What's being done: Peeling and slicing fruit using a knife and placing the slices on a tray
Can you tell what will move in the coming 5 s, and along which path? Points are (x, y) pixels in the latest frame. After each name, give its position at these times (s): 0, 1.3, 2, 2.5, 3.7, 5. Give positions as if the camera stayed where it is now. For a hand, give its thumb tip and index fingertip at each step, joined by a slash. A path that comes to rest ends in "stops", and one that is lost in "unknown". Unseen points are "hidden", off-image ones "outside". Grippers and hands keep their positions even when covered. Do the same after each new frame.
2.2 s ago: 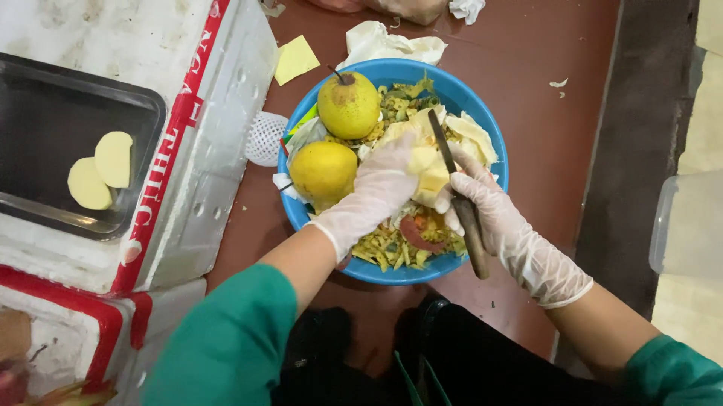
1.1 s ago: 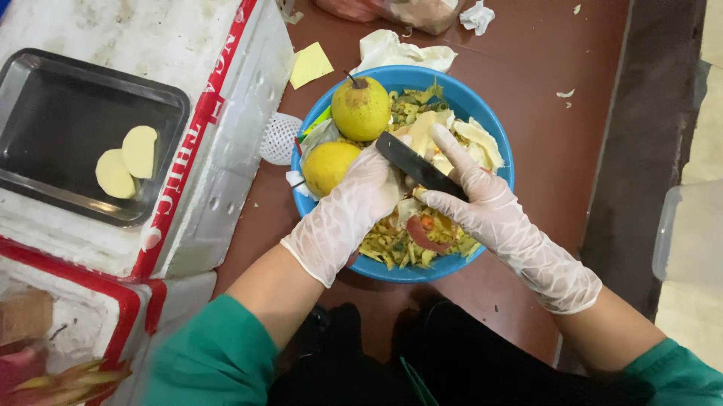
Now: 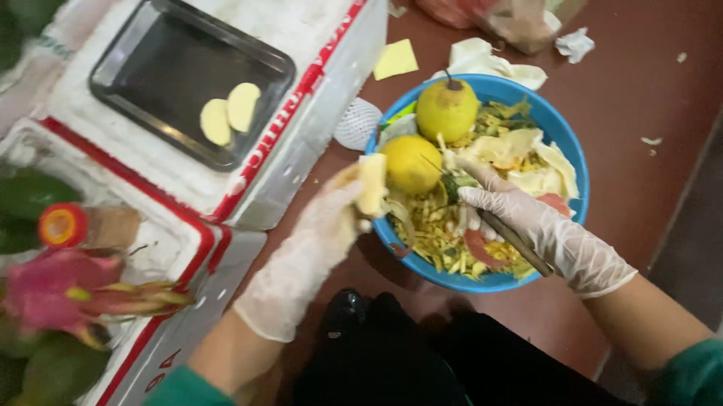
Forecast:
knife with wooden handle: (483, 212) (600, 197) (578, 232) (546, 220) (553, 211) (560, 209)
peeled pale fruit slice: (372, 184) (196, 114) stops
peeled pale fruit slice: hidden hidden (514, 165) (511, 167) (487, 176) (265, 80)
left hand: (368, 182)/(369, 167) (512, 214)/(511, 211) (511, 161)/(513, 152) (504, 165)/(506, 163) (484, 165)/(498, 157) (243, 85)/(226, 40)
right hand: (459, 194)/(453, 162) (594, 177)/(581, 141) (569, 206)/(567, 158) (533, 224)/(544, 170) (553, 193)/(541, 172) (557, 183)/(546, 151)

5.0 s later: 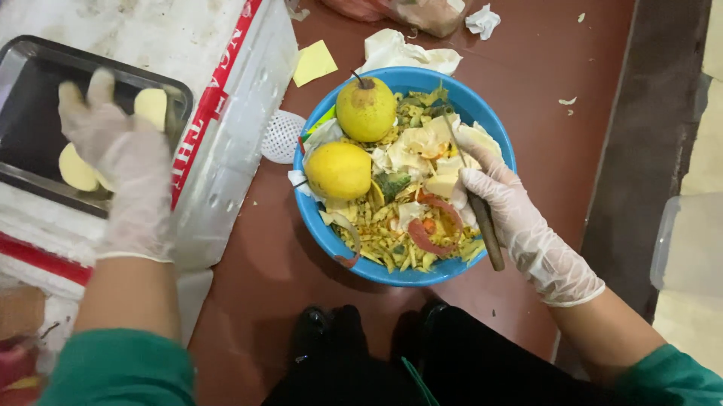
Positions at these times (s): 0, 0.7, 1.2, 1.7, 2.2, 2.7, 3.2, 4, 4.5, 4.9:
knife with wooden handle: (474, 192) (523, 176) (486, 212) (453, 206) (424, 205) (434, 180) (444, 208) (458, 201) (466, 182) (467, 190)
peeled pale fruit slice: (444, 180) (448, 163) (451, 152) (422, 154) (391, 172) (395, 195) (375, 193) (105, 140) (107, 125) (107, 125)
left hand: (134, 122)/(100, 77) (472, 182)/(463, 188) (444, 144)/(438, 135) (421, 154)/(420, 150) (390, 174)/(380, 174) (394, 187)/(394, 185) (372, 189)/(382, 184) (109, 133)/(86, 122) (346, 184)/(341, 131) (373, 193)/(359, 140)
right hand: (464, 169)/(454, 137) (521, 155)/(518, 128) (473, 190)/(476, 144) (437, 214)/(438, 160) (401, 221)/(401, 165) (414, 186)/(414, 148) (430, 191)/(422, 165) (447, 182)/(434, 164) (459, 171)/(453, 127) (455, 189)/(453, 149)

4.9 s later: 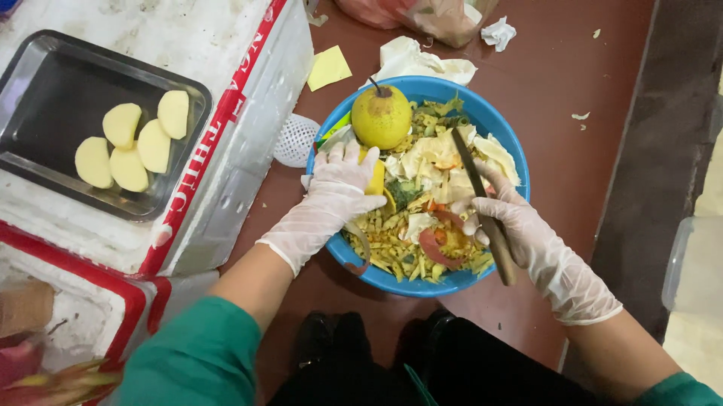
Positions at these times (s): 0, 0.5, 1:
knife with wooden handle: (483, 205) (484, 192) (465, 194)
yellow-green pear with stem: (381, 117) (386, 115) (401, 117)
left hand: (386, 203)/(373, 149) (383, 139)/(353, 91) (400, 143)/(382, 86)
right hand: (471, 205)/(470, 163) (483, 180)/(471, 161) (462, 188)/(459, 152)

